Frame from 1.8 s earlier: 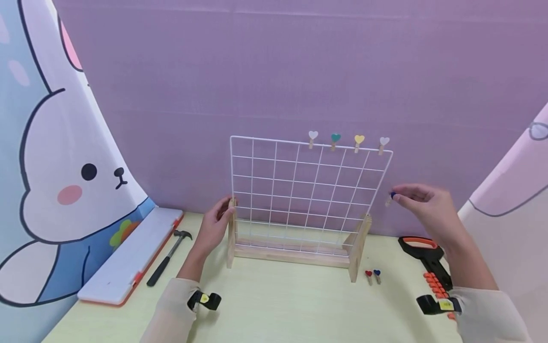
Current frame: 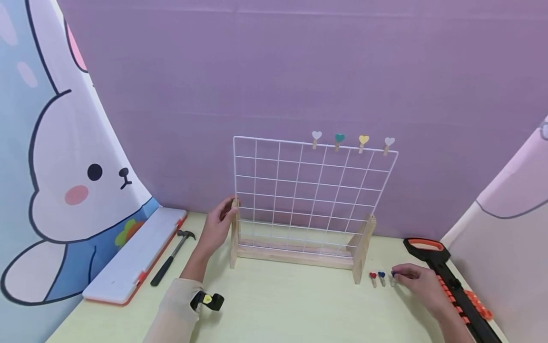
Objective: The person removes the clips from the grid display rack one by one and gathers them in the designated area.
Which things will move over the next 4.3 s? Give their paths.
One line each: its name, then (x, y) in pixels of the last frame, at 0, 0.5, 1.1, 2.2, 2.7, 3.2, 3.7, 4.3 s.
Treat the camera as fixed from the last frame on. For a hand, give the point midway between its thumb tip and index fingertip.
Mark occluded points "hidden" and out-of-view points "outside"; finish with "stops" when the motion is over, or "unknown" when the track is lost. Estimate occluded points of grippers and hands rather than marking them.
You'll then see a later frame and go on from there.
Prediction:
right hand: (393, 274) (391, 275) (390, 274) (400, 250) (411, 201) (405, 165) (388, 139) (364, 122)

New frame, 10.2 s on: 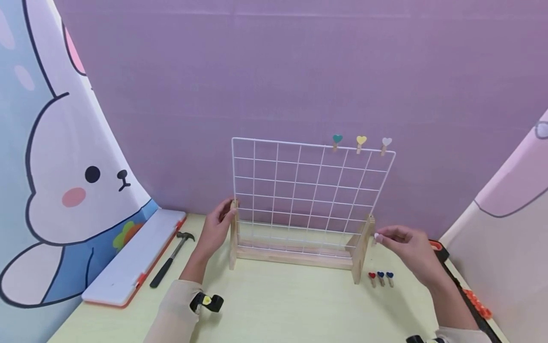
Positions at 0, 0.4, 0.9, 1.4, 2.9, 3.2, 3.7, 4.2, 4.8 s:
white heart clip: (375, 239) (378, 259) (378, 284) (379, 292) stops
right hand: (375, 237) (378, 256) (376, 280) (376, 289) (375, 290) (379, 285) (385, 255) (392, 211) (393, 165)

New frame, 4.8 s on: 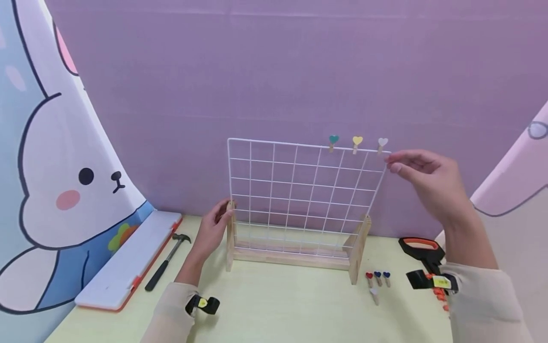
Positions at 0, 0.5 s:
right hand: (389, 165) (380, 141)

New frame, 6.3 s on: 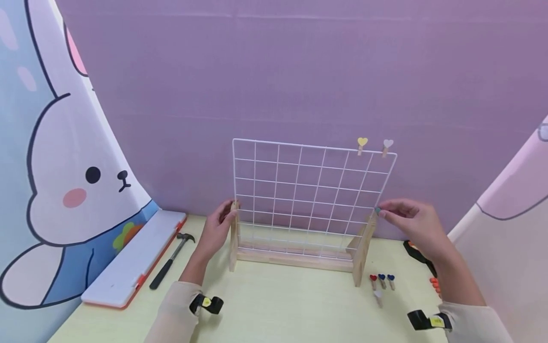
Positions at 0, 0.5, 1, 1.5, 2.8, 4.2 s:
teal heart clip: (376, 213) (384, 235) (389, 255) (390, 281) (389, 298) (388, 298)
right hand: (378, 213) (387, 233) (390, 253) (389, 276) (386, 295) (392, 289)

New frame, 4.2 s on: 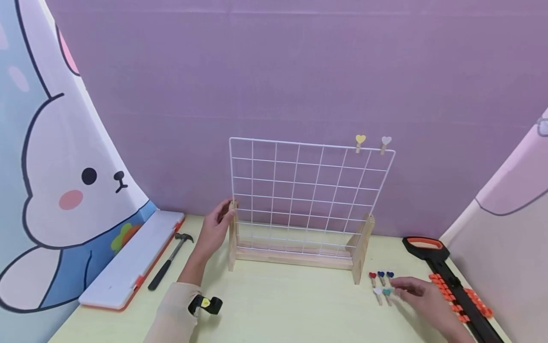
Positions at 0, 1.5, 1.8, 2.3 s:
right hand: (392, 287) (407, 165) (406, 146) (390, 130)

